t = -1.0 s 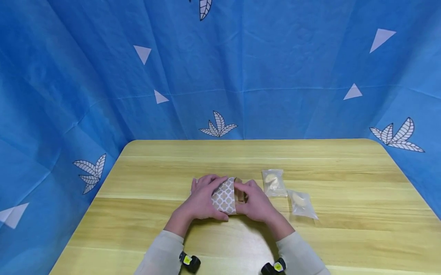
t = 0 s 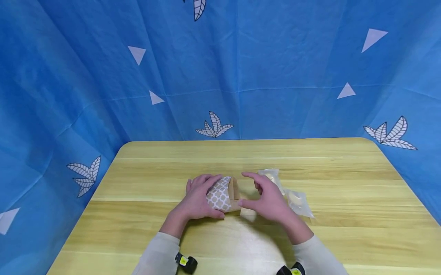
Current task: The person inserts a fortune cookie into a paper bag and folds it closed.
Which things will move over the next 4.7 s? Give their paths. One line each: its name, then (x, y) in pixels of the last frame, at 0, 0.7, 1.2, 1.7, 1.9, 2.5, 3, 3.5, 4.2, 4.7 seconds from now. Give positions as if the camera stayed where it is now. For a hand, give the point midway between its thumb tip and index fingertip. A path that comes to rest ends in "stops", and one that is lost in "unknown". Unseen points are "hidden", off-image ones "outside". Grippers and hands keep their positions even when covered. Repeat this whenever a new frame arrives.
wrapped fortune cookie: (271, 179) (271, 179) (271, 179) (271, 179) (271, 179) (271, 181) (273, 180) (264, 179) (250, 186) (244, 190)
right hand: (240, 187) (269, 175) (274, 177) (275, 180) (274, 181) (274, 180) (276, 180) (268, 180) (254, 187) (249, 190)

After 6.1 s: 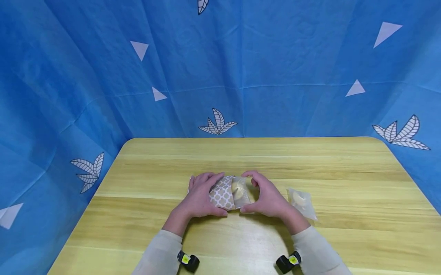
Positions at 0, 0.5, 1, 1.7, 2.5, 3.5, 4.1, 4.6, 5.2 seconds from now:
right hand: (242, 192) (245, 189) (244, 190) (241, 191) (240, 191) (234, 191) (242, 190) (270, 185) (301, 189)

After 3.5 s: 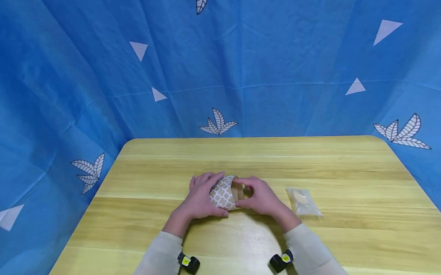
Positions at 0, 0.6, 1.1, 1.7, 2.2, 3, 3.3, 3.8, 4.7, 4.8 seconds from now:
right hand: (235, 191) (242, 190) (270, 185) (301, 189) (307, 196) (307, 202) (307, 201) (308, 203) (302, 198) (300, 198)

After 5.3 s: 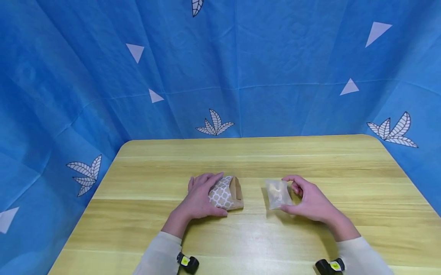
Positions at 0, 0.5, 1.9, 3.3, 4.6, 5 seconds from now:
wrapped fortune cookie: (278, 194) (265, 193) (248, 190) (244, 191) (241, 191) (239, 193)
right hand: (281, 194) (268, 193) (251, 189) (248, 189) (243, 191) (245, 192)

